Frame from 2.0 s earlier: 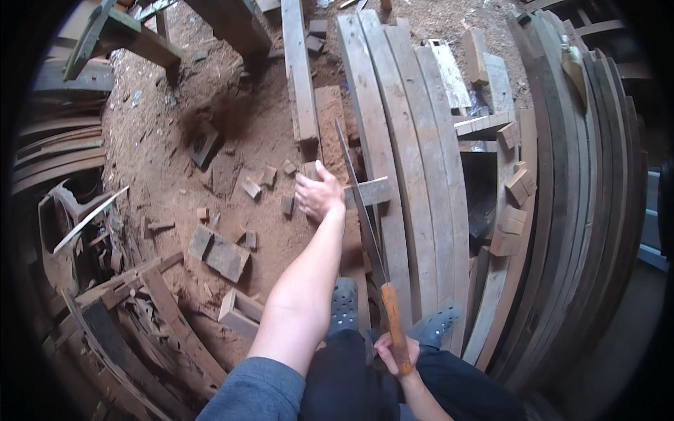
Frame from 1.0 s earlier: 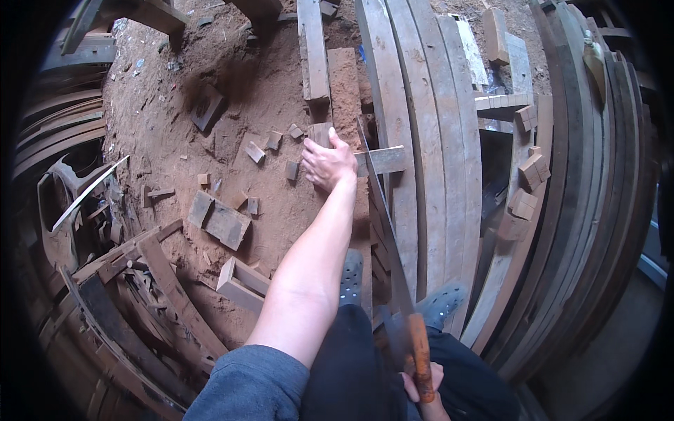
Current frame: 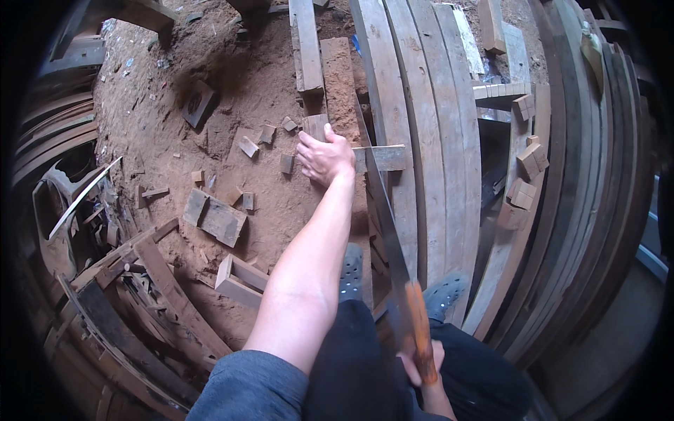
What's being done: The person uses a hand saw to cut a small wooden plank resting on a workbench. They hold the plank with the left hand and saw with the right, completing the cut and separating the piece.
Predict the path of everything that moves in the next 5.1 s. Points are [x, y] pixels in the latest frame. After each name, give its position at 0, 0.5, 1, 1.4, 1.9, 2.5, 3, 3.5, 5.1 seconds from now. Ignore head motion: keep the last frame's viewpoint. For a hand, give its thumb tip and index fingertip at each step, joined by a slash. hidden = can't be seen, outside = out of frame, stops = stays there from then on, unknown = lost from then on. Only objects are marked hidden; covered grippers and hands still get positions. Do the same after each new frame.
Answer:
hand saw with orange wooden handle: [395, 250] [398, 273] [405, 285] [402, 274] [405, 284] [401, 260] [393, 235] [384, 219] [401, 288]
right hand: [399, 364]/[410, 357] [397, 375]/[408, 363] [401, 372]/[412, 361] [401, 372]/[412, 359] [405, 377]/[414, 367] [402, 362]/[413, 360] [399, 350]/[410, 349] [391, 343]/[402, 343] [395, 371]/[402, 364]

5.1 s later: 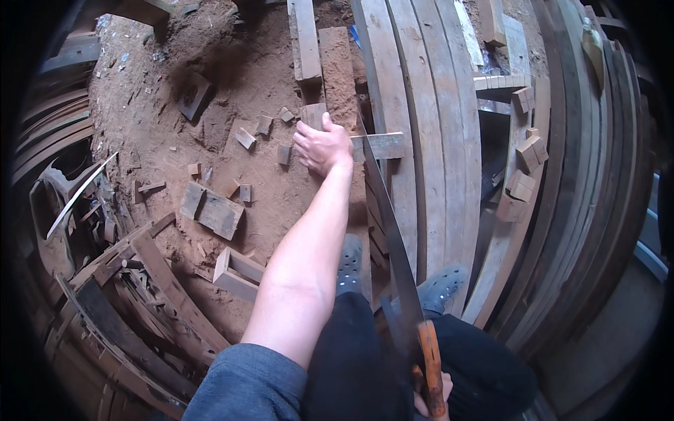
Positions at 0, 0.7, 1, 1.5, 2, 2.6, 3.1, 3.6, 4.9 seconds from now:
hand saw with orange wooden handle: [401, 276] [381, 200] [393, 244] [382, 199] [383, 205] [411, 285] [405, 271] [396, 250] [400, 255]
right hand: [396, 360]/[403, 353] [387, 330]/[398, 332] [401, 350]/[411, 348] [391, 334]/[401, 337] [387, 340]/[400, 339] [416, 365]/[416, 369] [412, 357]/[419, 358] [405, 365]/[415, 360] [410, 367]/[412, 365]

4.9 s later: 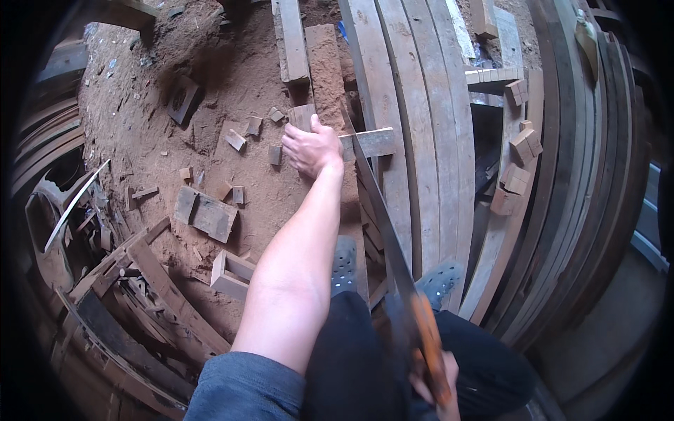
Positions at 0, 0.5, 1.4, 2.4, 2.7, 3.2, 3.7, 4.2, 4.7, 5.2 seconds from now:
hand saw with orange wooden handle: [395, 259] [379, 226] [376, 214] [378, 219] [382, 231] [379, 230] [406, 245] [435, 232] [446, 198] [450, 183]
right hand: [409, 369]/[411, 367] [399, 350]/[409, 348] [399, 349]/[409, 347] [396, 355]/[407, 353] [399, 357]/[410, 357] [395, 359]/[404, 356] [420, 369]/[432, 367] [477, 372]/[494, 354] [525, 349]/[541, 314] [550, 333]/[565, 308]

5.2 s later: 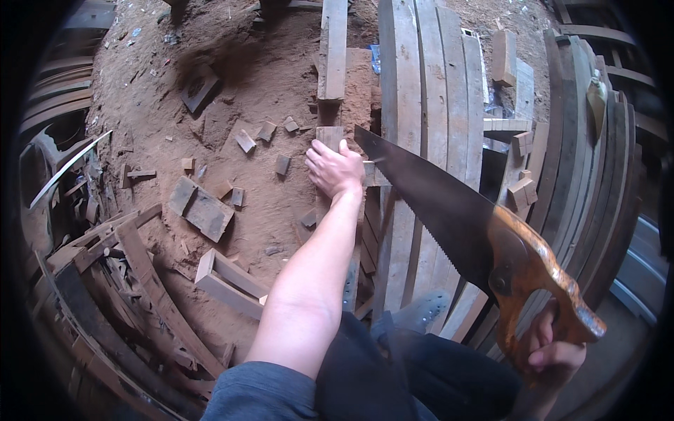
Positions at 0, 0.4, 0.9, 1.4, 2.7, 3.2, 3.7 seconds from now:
hand saw with orange wooden handle: [468, 227] [466, 231] [472, 223] [472, 237] [518, 254] [536, 246] [527, 245]
small grey wooden plank: [373, 174] [372, 174] [373, 174] [368, 172] [358, 197] [340, 183] [342, 191]
left hand: [341, 143]/[313, 144] [341, 143]/[314, 145] [342, 143]/[316, 146] [351, 145]/[319, 134] [338, 202]/[352, 185] [328, 203]/[316, 174] [334, 215]/[325, 186]
right hand: [537, 356]/[550, 336] [531, 356]/[544, 338] [547, 341]/[555, 297] [535, 339]/[545, 325] [536, 374]/[555, 327] [538, 358]/[556, 323] [524, 361]/[540, 332]

